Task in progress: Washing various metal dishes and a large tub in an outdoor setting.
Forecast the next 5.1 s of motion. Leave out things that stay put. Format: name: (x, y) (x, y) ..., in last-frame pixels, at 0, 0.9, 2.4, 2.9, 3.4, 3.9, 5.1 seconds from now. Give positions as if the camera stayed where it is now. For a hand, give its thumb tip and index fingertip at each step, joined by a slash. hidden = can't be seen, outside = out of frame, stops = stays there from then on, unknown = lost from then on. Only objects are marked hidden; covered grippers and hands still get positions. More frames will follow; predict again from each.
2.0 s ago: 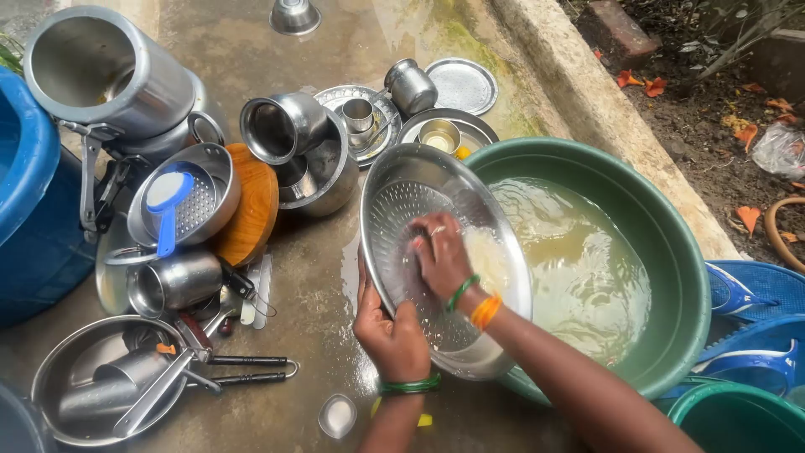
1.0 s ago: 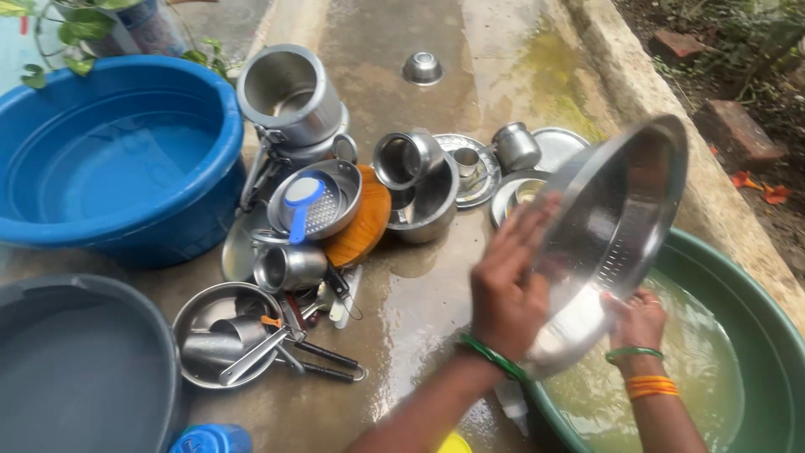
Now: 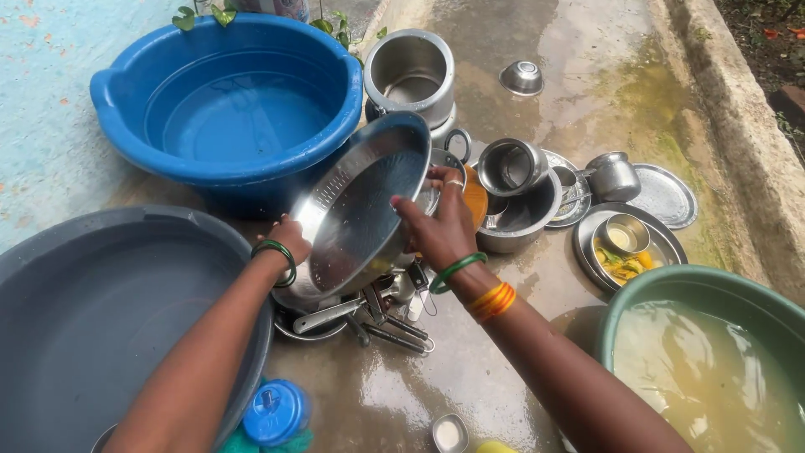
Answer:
large patterned steel basin: (356, 211) (355, 239) stops
small steel pot: hidden hidden (470, 353) (316, 349) (318, 361) stops
clear plastic baby bottle: hidden hidden (543, 404) (412, 372) (415, 368) (398, 350) (367, 369)
yellow plastic cup: (494, 448) (494, 448) (494, 448) (494, 448) (494, 448) (483, 405) (397, 357)
left hand: (302, 244)/(294, 224) (465, 308)/(476, 255) (477, 326)/(487, 322) (362, 364)/(364, 352) (389, 396)/(388, 362) (386, 367)/(392, 354) (463, 423)/(466, 425)
right hand: (396, 199)/(429, 175) (480, 256)/(473, 249) (538, 428)/(558, 379) (419, 374)/(420, 358) (429, 374)/(434, 358) (490, 441)/(495, 403) (504, 361)/(504, 356)

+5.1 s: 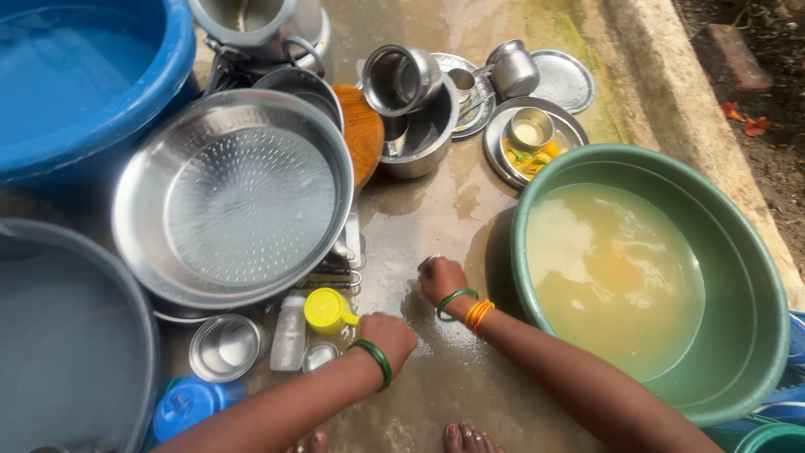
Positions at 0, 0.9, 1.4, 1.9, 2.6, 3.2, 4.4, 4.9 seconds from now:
large plain steel plate: (533, 143) (530, 145) (424, 286) stops
black floral dish with grey interior: (538, 146) (538, 147) (465, 213) (465, 213) (437, 282) stops
small steel bowl: (530, 128) (533, 125) (460, 187) (409, 267) (453, 255) (583, 282) (347, 188) (232, 217)
yellow fruit peels: (532, 159) (534, 156) (442, 297) stops
left hand: (391, 347)/(396, 347) (499, 197)/(508, 180) (442, 313)/(433, 271) (464, 404)/(437, 344) (463, 342)/(451, 324) (556, 338)/(545, 301) (332, 172)/(340, 167) (250, 199)/(171, 177)
right hand: (421, 275)/(421, 271) (516, 260)/(516, 241) (506, 277)/(510, 281) (419, 295)/(417, 286) (478, 265)/(475, 260) (581, 306)/(579, 302) (386, 228)/(360, 216) (465, 311)/(469, 307)

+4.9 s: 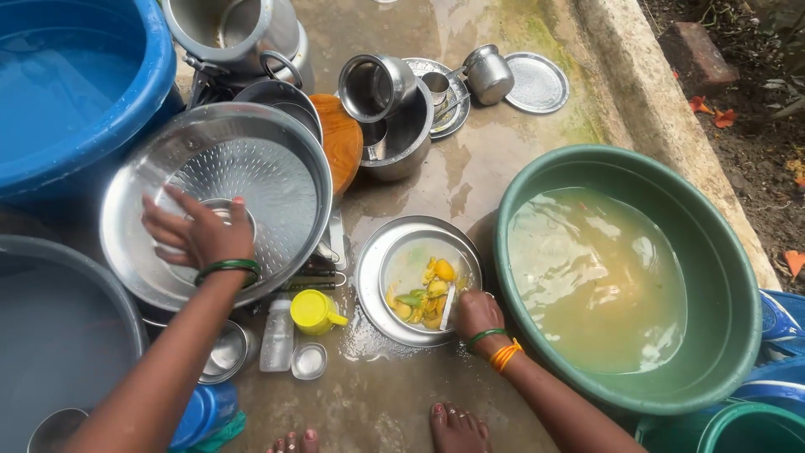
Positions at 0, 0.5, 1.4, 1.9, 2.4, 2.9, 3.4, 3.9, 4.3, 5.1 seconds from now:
black floral dish with grey interior: (428, 281) (428, 281) (428, 281) (428, 281) (428, 281) (421, 280) (424, 282) (429, 239) (665, 318) outside
small steel bowl: (224, 224) (192, 235) stops
steel spoon: (448, 306) (453, 285) (447, 262) (562, 257) (507, 220) (354, 201) (201, 182) stops
yellow fruit peels: (425, 294) (437, 285) (430, 284) (434, 277) (410, 295) (410, 295) (425, 295) (427, 260) (651, 338) outside
left hand: (241, 203)/(162, 185) (429, 307)/(418, 281) (433, 309)/(419, 303) (460, 274)/(446, 261) (473, 276)/(477, 228) (253, 230)/(240, 205) (384, 290)/(376, 280) (369, 235)/(367, 230) (603, 281)/(591, 276) (717, 419)/(760, 403)
right hand: (457, 305)/(460, 300) (447, 314)/(459, 308) (448, 286)/(456, 283) (557, 274)/(557, 280) (543, 239)/(543, 233) (435, 301)/(446, 295) (472, 293)/(471, 289) (490, 280)/(496, 257) (770, 413)/(754, 370) outside

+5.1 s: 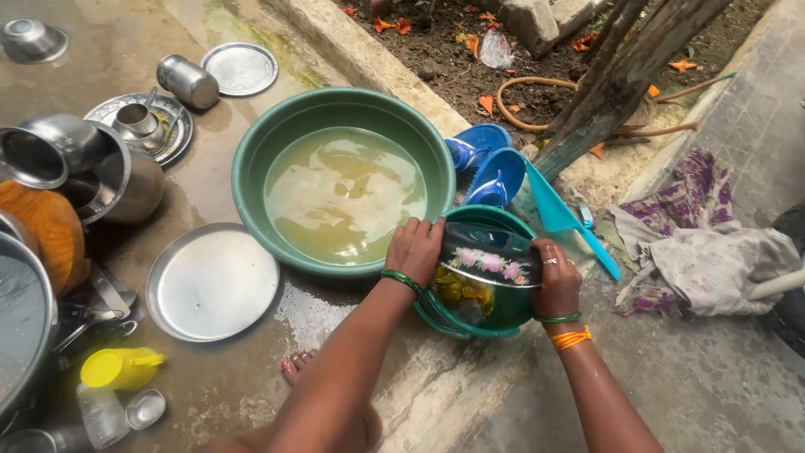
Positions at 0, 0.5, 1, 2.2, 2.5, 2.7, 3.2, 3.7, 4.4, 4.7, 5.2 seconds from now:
large plain steel plate: (213, 283) (213, 283) (213, 283) (213, 283) (213, 283) (213, 283) (213, 283) (221, 288) (190, 271) (258, 184) (348, 183)
black floral dish with grey interior: (488, 258) (406, 163) (326, 219) (356, 180) (344, 206) (217, 170) outside outside stops
left hand: (429, 239)/(439, 212) (321, 236)/(303, 216) (299, 247)/(282, 220) (308, 214)/(297, 170) (275, 210)/(279, 181) (133, 219)/(119, 187) outside (122, 322)/(105, 308) (177, 342)/(186, 343) (206, 249)/(196, 246) (311, 245)/(289, 222)
right hand: (537, 260)/(534, 242) (434, 187)/(446, 168) (355, 225)/(355, 220) (363, 188)/(361, 208) (347, 195)/(344, 196) (265, 169)/(263, 171) outside (235, 298)/(244, 293) (229, 263)/(233, 230) (298, 221)/(302, 197) (372, 208)/(383, 193)

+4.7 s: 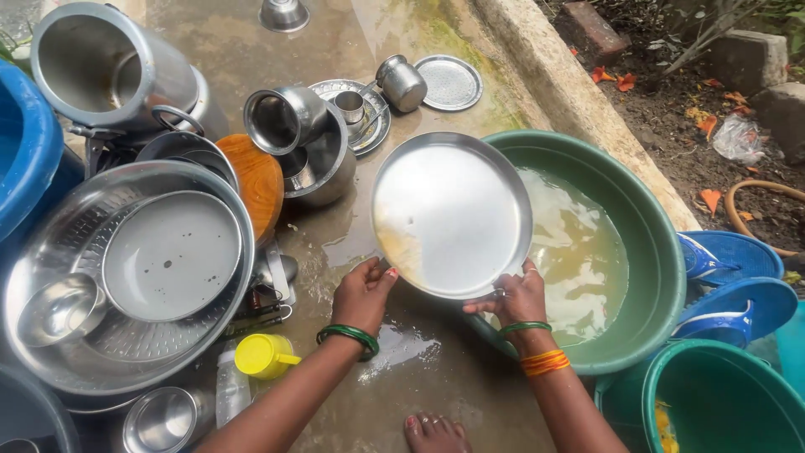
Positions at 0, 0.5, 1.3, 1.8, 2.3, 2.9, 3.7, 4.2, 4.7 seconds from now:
large plain steel plate: (452, 215) (525, 238) (500, 239) (515, 257) (537, 213) (506, 204) (335, 162) (150, 237) (140, 274)
left hand: (393, 273)/(378, 260) (489, 306)/(471, 269) (474, 273)/(455, 241) (472, 280)/(460, 245) (477, 244)/(493, 207) (483, 240)/(481, 200) (227, 212)/(213, 175) (162, 261)/(124, 250) (338, 215)/(330, 172)
right hand: (494, 280)/(498, 250) (555, 283)/(569, 269) (512, 268)/(523, 221) (466, 257)/(458, 224) (549, 223)/(557, 220) (549, 248)/(537, 236) (410, 120)/(417, 124) (204, 201)/(212, 194) (375, 184)/(371, 184)

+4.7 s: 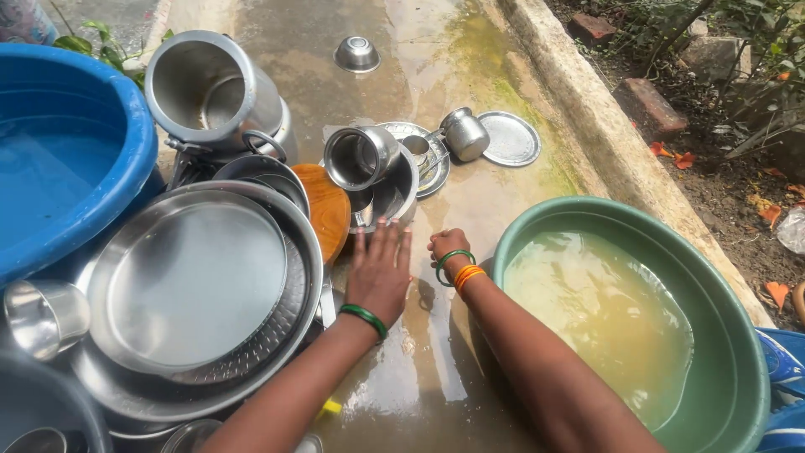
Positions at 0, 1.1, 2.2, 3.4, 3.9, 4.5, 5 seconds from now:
embossed steel plate: (415, 160) (433, 238) (407, 321) (554, 348) (521, 344) (538, 363) (538, 363)
steel tumbler: (415, 151) (441, 228) (414, 331) (582, 366) (550, 358) (577, 371) (605, 385)
steel spoon: (434, 135) (470, 219) (440, 318) (667, 360) (606, 354) (151, 355) (151, 355)
steel spoon with slim handle: (430, 166) (454, 250) (429, 362) (611, 409) (579, 398) (575, 415) (572, 429)
left hand: (404, 271)/(404, 226) (382, 191)/(375, 161) (370, 355)/(350, 345) (514, 392)/(490, 354) (486, 397)/(457, 354) (492, 408)/(464, 366) (502, 408)/(473, 365)
right hand: (434, 238)/(428, 237) (428, 308)/(421, 282) (440, 306)/(442, 301) (658, 379)/(671, 385) (611, 369)/(613, 370) (373, 280)/(360, 262) (614, 395)/(614, 394)

